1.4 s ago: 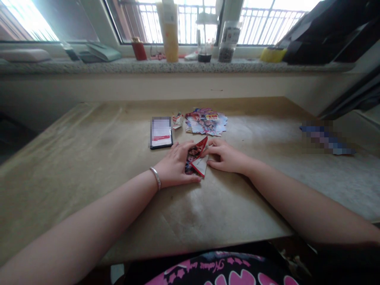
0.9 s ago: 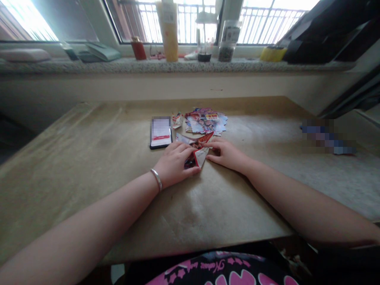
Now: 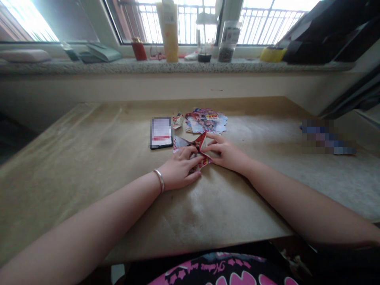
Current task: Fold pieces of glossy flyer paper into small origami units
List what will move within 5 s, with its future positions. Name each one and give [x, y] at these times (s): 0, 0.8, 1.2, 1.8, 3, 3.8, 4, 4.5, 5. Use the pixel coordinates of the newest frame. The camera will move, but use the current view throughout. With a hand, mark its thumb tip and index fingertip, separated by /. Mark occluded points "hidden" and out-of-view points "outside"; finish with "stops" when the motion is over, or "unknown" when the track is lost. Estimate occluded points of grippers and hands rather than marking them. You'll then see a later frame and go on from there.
left hand: [200, 173]/[204, 159] [200, 176]/[198, 140] [198, 168]/[192, 132] [196, 167]/[197, 136] [196, 156]/[195, 141] [195, 155]/[193, 134] [194, 156]/[189, 137] [195, 166]/[197, 155] [192, 163]/[194, 157]
right hand: [208, 159]/[202, 154] [207, 156]/[202, 158] [207, 154]/[201, 156] [206, 157]/[200, 158] [205, 152]/[204, 144] [204, 150]/[203, 143] [205, 151]/[203, 147] [208, 151]/[209, 140] [208, 151]/[209, 153]

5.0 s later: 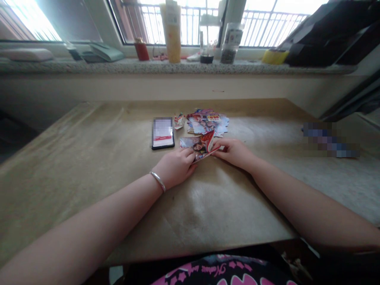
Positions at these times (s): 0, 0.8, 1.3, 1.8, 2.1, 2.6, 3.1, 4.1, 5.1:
left hand: [196, 164]/[197, 158] [197, 158]/[196, 138] [196, 157]/[199, 137] [198, 153]/[201, 143] [197, 154]/[200, 138] [201, 156]/[203, 152] [200, 156]/[200, 153] [203, 159]/[199, 157] [201, 159]/[201, 158]
right hand: [211, 153]/[212, 154] [212, 152]/[210, 153] [210, 151]/[212, 148] [211, 152]/[209, 150] [214, 148]/[214, 147] [212, 151]/[210, 151] [211, 156]/[204, 151] [211, 157]/[206, 153] [210, 154]/[207, 154]

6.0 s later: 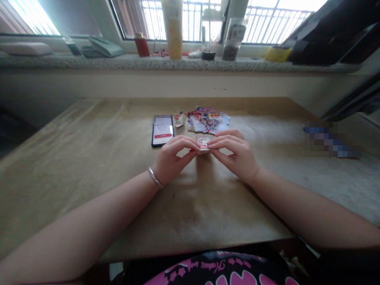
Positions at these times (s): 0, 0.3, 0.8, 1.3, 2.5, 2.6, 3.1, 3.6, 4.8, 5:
left hand: [200, 153]/[199, 152] [199, 152]/[198, 153] [198, 152]/[197, 154] [199, 153]/[197, 154] [203, 155]/[197, 155] [202, 154]/[199, 155] [202, 154]/[198, 156] [201, 154]/[197, 156] [201, 154]/[194, 158] [201, 153]/[194, 158]

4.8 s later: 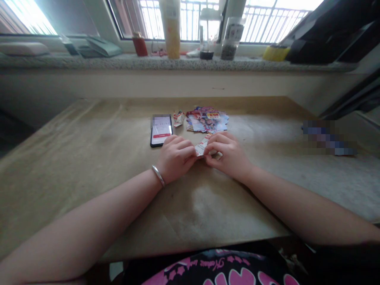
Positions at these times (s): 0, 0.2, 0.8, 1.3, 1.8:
red and white glossy flyer sheet: [201, 147] [201, 147] [201, 145] [202, 139] [200, 143]
left hand: [200, 154]/[193, 158] [199, 153]/[193, 158] [199, 155]/[191, 154] [188, 144]/[191, 145] [190, 148]/[195, 152]

